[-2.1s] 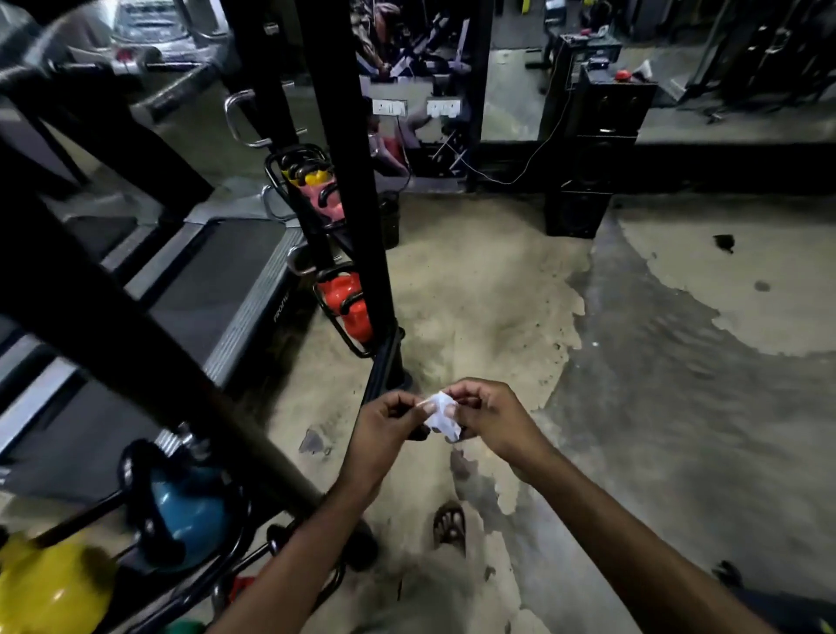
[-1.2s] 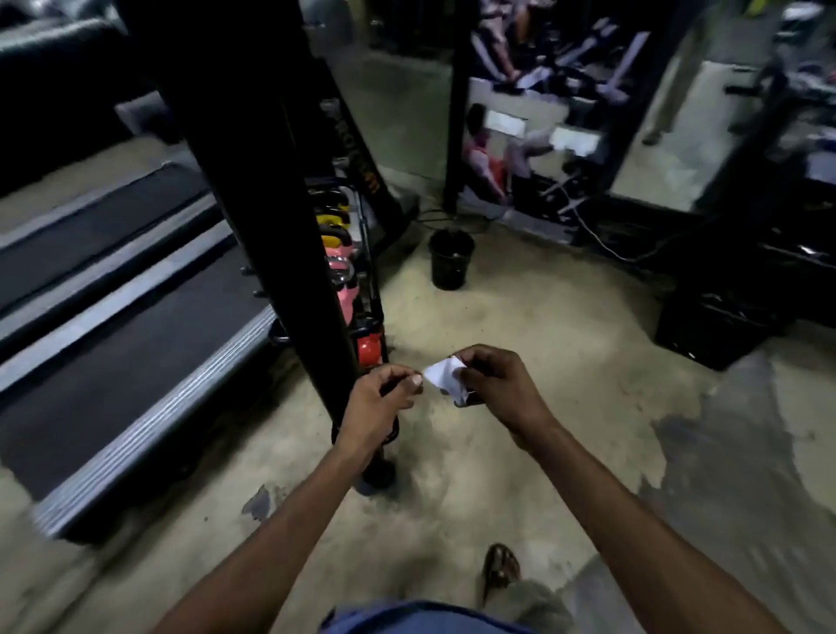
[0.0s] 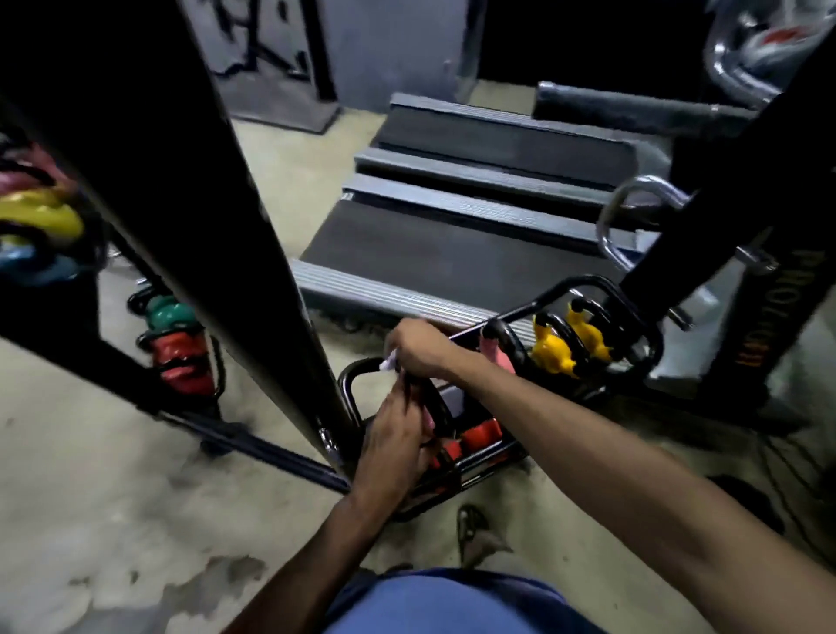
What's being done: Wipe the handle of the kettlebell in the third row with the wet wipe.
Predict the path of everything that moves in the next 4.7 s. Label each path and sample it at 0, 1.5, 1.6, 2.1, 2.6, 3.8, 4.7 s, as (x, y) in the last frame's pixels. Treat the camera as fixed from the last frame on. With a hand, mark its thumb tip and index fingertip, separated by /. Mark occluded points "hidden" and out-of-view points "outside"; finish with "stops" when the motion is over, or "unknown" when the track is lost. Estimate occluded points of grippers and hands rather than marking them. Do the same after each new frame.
white wet wipe: (389, 362) (398, 357) (419, 359) (416, 352) (424, 369) (412, 389) (416, 406)
left hand: (435, 442)/(413, 372) (452, 429)/(443, 413) (449, 432)/(440, 420) (449, 432)/(440, 418) (448, 433)/(436, 424) (451, 431)/(434, 449) (435, 440)/(431, 434)
right hand: (391, 368)/(403, 365) (413, 361)/(404, 363) (422, 361)/(417, 365) (417, 362)/(415, 362) (427, 368)/(422, 369) (437, 387)/(420, 387) (446, 401)/(429, 397)

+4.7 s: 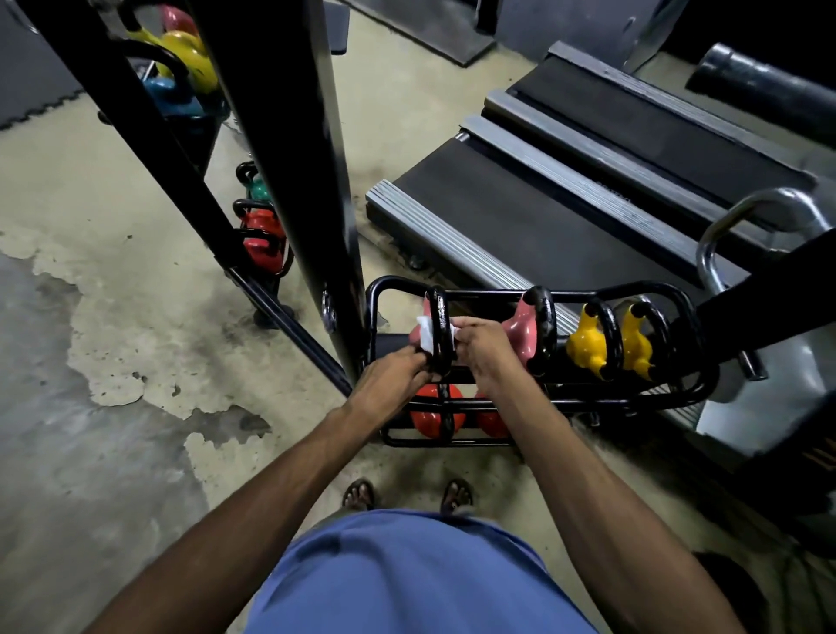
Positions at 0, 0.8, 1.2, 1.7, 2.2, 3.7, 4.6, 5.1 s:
white wet wipe: (427, 333) (456, 345) (454, 354) (455, 358) (456, 361) hidden (459, 347) (450, 294)
left hand: (432, 371)/(431, 365) (426, 373)/(437, 355) (426, 374)/(440, 358) (428, 358)/(436, 345) (427, 374)/(434, 367) (423, 359)/(422, 369) (433, 374)/(435, 367) (429, 373)/(436, 320)
right hand: (457, 341)/(443, 331) (461, 342)/(453, 333) (454, 356)/(459, 351) (435, 366)/(435, 350) (458, 372)/(462, 365) (440, 367)/(432, 347) (467, 347)/(448, 337) (448, 298)/(443, 296)

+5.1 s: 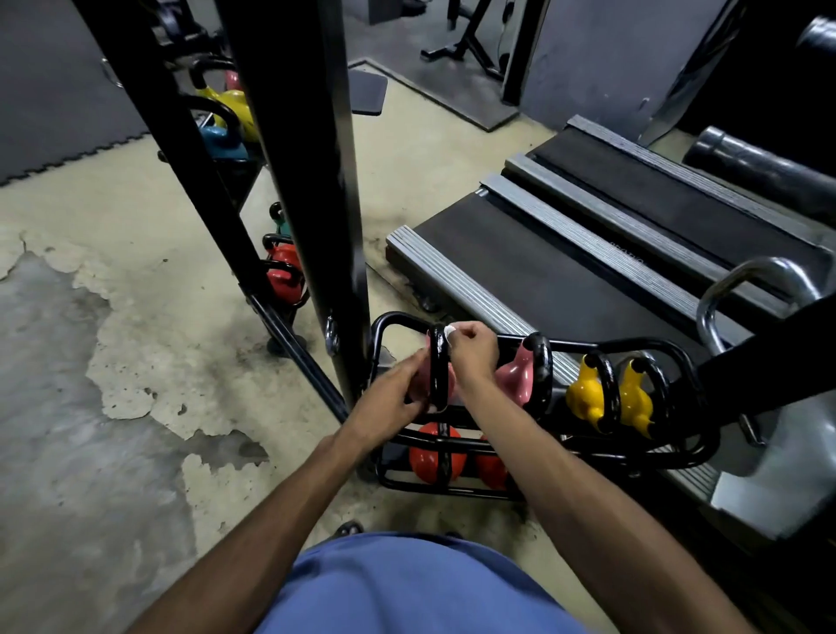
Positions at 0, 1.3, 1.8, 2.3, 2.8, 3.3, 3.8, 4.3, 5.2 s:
white wet wipe: (451, 332) (476, 375) (535, 329) (540, 335) (547, 340) (537, 349) (526, 358) (525, 329) (554, 354)
left hand: (424, 407)/(436, 356) (448, 413)/(458, 371) (551, 402)/(543, 368) (561, 394)/(545, 380) (563, 394)/(538, 391) (559, 390)/(537, 390) (552, 391)/(534, 389) (567, 390)/(536, 391) (556, 412)/(539, 391)
right hand: (449, 336)/(444, 334) (483, 368)/(478, 365) (540, 329)/(535, 334) (540, 336)/(535, 338) (545, 340)/(547, 340) (526, 343)/(521, 346) (552, 360)/(544, 355) (527, 337)/(522, 340) (553, 350)/(550, 352)

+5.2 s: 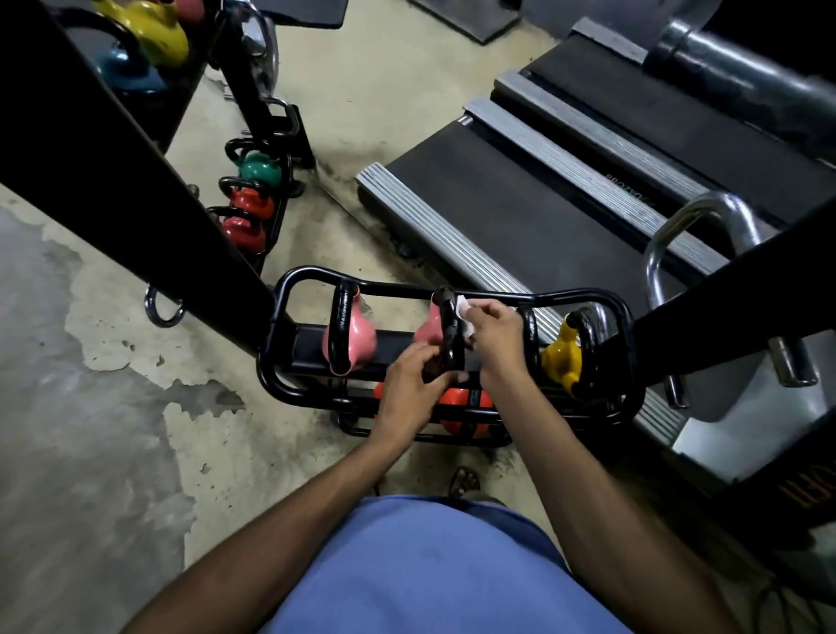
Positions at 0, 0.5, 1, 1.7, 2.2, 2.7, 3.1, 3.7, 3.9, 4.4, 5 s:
white wet wipe: (464, 312) (448, 323) (441, 331) (457, 334) (442, 350) (429, 347) (427, 368) (463, 364) (428, 351) (463, 358) (422, 373)
left hand: (464, 375)/(451, 352) (437, 386)/(450, 351) (439, 387)/(446, 367) (441, 386)/(444, 354) (442, 388)/(444, 368) (440, 375)/(444, 358) (432, 386)/(443, 351) (435, 388)/(445, 354) (432, 387)/(439, 368) (431, 385)/(444, 354) (429, 385)/(441, 349)
right hand: (463, 308)/(459, 311) (451, 336)/(448, 326) (462, 334)/(448, 336) (463, 338)/(459, 337) (464, 355)/(446, 347) (436, 366)/(436, 346) (447, 378)/(441, 372) (467, 365)/(457, 340) (459, 362)/(438, 357) (458, 360)/(453, 355) (430, 368)/(438, 353)

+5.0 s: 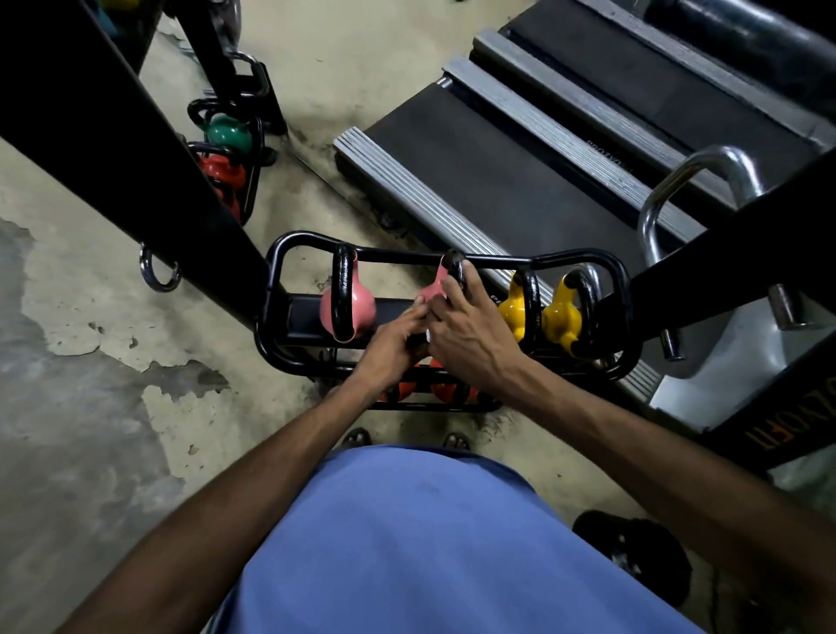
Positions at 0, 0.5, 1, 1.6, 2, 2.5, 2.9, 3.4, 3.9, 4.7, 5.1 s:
white wet wipe: (427, 336) (432, 337) (531, 323) (517, 265) (520, 262) (539, 276) (511, 244) (534, 274) (538, 281) (519, 294) (540, 304)
left hand: (432, 349)/(443, 313) (431, 348)/(443, 315) (440, 335)/(448, 302) (547, 331)/(538, 317) (542, 326)/(534, 320) (539, 326)/(530, 320) (550, 322)/(529, 325) (518, 330)/(515, 327) (533, 327)/(526, 322) (535, 326)/(531, 320) (530, 338)/(522, 336)
right hand: (436, 330)/(442, 316) (451, 353)/(437, 342) (536, 320)/(540, 326) (527, 264)/(532, 263) (530, 263)/(538, 262) (536, 285)/(528, 282) (513, 269)/(509, 268) (533, 275)/(534, 274) (537, 282)/(528, 289) (527, 295)/(520, 291) (537, 299)/(535, 307)

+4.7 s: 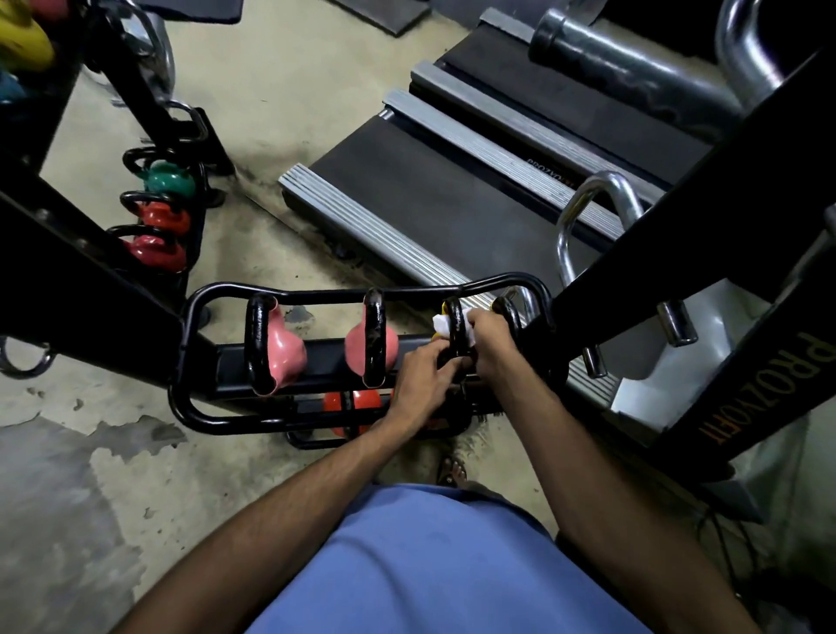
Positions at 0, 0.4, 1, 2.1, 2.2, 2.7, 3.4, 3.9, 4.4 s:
white wet wipe: (444, 325) (464, 335) (470, 340) hidden hidden (467, 370) (464, 311) (458, 375) (455, 324)
left hand: (463, 357)/(460, 350) (461, 369)/(455, 366) (459, 386)/(451, 363) (447, 371)/(442, 369) (439, 369)/(438, 367) (449, 378)/(449, 357) (456, 385)/(453, 364) (448, 376)/(450, 358) (456, 375)/(452, 355)
right hand: (453, 326)/(444, 323) (460, 330)/(460, 338) (466, 336)/(458, 345) (464, 382)/(460, 366) (448, 382)/(446, 374) (472, 372)/(472, 365) (462, 317)/(459, 328) (463, 374)/(464, 370) (453, 330)/(464, 324)

